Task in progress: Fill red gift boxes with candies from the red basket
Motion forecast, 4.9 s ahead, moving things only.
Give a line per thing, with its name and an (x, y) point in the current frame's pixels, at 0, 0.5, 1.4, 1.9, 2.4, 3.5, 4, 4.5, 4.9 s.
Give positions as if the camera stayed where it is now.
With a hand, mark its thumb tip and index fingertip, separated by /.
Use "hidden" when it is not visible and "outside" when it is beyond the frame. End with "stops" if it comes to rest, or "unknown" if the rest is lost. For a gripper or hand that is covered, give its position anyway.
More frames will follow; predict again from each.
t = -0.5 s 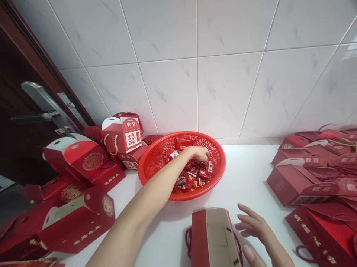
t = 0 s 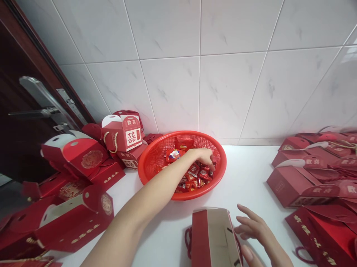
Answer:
bunch of red wrapped candies: (211, 165) (224, 153) (268, 222) hidden hidden (209, 136) stops
left hand: (212, 172)/(211, 167) (222, 156)/(226, 146) (214, 164)/(221, 164) (202, 175)/(207, 173) (211, 162)/(208, 161) (195, 150)/(195, 150) (189, 147)/(195, 145) (195, 157)/(197, 154) (190, 172)/(200, 163)

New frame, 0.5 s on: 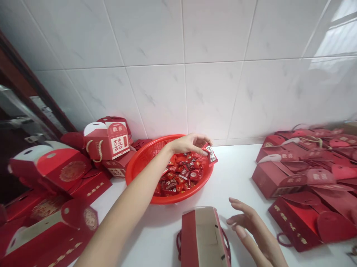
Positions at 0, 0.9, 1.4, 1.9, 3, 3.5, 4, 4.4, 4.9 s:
bunch of red wrapped candies: (210, 154) (251, 214) hidden hidden (197, 138) stops
left hand: (208, 157)/(212, 147) (202, 165)/(209, 165) (192, 177)/(197, 175) (200, 163)/(197, 163) (185, 153)/(185, 154) (179, 151)/(185, 149) (186, 160)/(187, 157) (181, 175)/(190, 166) (182, 155)/(183, 151)
right hand: (239, 223)/(233, 204) (256, 217)/(247, 214) unknown

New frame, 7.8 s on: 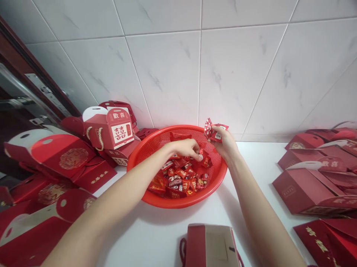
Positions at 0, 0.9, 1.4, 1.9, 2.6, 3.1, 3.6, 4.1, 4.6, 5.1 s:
bunch of red wrapped candies: (214, 131) (209, 134) (207, 135) (208, 135) (208, 133) (207, 135) stops
left hand: (201, 163)/(195, 159) (197, 128)/(192, 131) (195, 131)/(197, 126) (183, 158)/(176, 152) (170, 144)/(169, 138) (186, 151)/(182, 148) (177, 149)/(174, 146) (176, 196)/(181, 170) (185, 147)/(180, 132) (183, 195)/(181, 167)
right hand: (210, 126)/(213, 127) (202, 129)/(205, 130) (202, 130)/(204, 131) (203, 130)/(208, 132) (204, 130)/(209, 131) (201, 130)/(207, 132) (201, 130)/(207, 132) (201, 131)/(208, 131) (201, 131)/(205, 133) (201, 132)/(204, 133)

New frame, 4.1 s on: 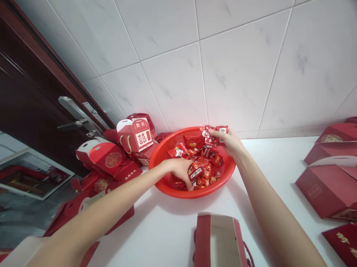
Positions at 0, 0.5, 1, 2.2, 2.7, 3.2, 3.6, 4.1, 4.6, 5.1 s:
red gift box with dark red cord handles: (219, 243) (219, 243) (219, 243) (219, 243) (219, 243) (219, 243) (219, 243) (219, 243) outside outside
bunch of red wrapped candies: (213, 135) (212, 134) (211, 135) (211, 135) (210, 134) (210, 134) (209, 133) (218, 132) outside (223, 251)
left hand: (189, 191)/(194, 168) (196, 146)/(190, 133) (196, 190)/(194, 165) (201, 165)/(209, 163) (193, 149)/(196, 140) (192, 152)/(200, 149) (198, 155)/(203, 152) (216, 191)/(216, 195) (209, 266)/(211, 258) (179, 258)/(194, 263)
right hand: (207, 131)/(214, 130) (207, 131)/(211, 132) (206, 132)/(210, 132) (206, 132)/(210, 132) (205, 131)/(209, 133) (205, 130)/(209, 131) (204, 130)/(210, 132) (213, 124)/(218, 126) outside/(172, 250) (216, 252)/(216, 237)

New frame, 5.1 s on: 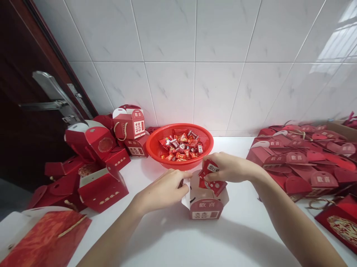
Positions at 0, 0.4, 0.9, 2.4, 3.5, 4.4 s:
red gift box with dark red cord handles: (205, 202) (206, 203) (204, 202) (202, 199) (203, 201) (215, 211)
bunch of red wrapped candies: (211, 178) (206, 187) (203, 196) hidden hidden hidden
left hand: (186, 188)/(194, 193) (186, 189)/(194, 193) (186, 185)/(194, 190) (200, 190)/(194, 174) (204, 188)/(198, 167) (220, 208)/(222, 170)
right hand: (207, 180)/(206, 176) (203, 188)/(202, 184) (207, 187)/(202, 178) (217, 180)/(213, 178) (240, 180)/(235, 170) (219, 192)/(218, 171)

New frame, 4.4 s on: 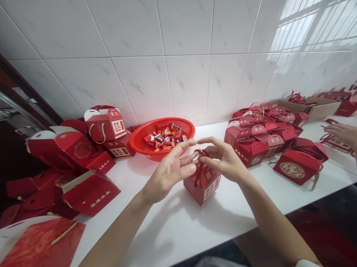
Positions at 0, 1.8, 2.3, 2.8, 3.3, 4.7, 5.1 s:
red gift box with gold print and white lining: (92, 193) (92, 193) (92, 196) (140, 192) (182, 188) (176, 178) (175, 177)
left hand: (196, 163)/(198, 142) (179, 182)/(185, 169) (75, 183)/(78, 185) unknown

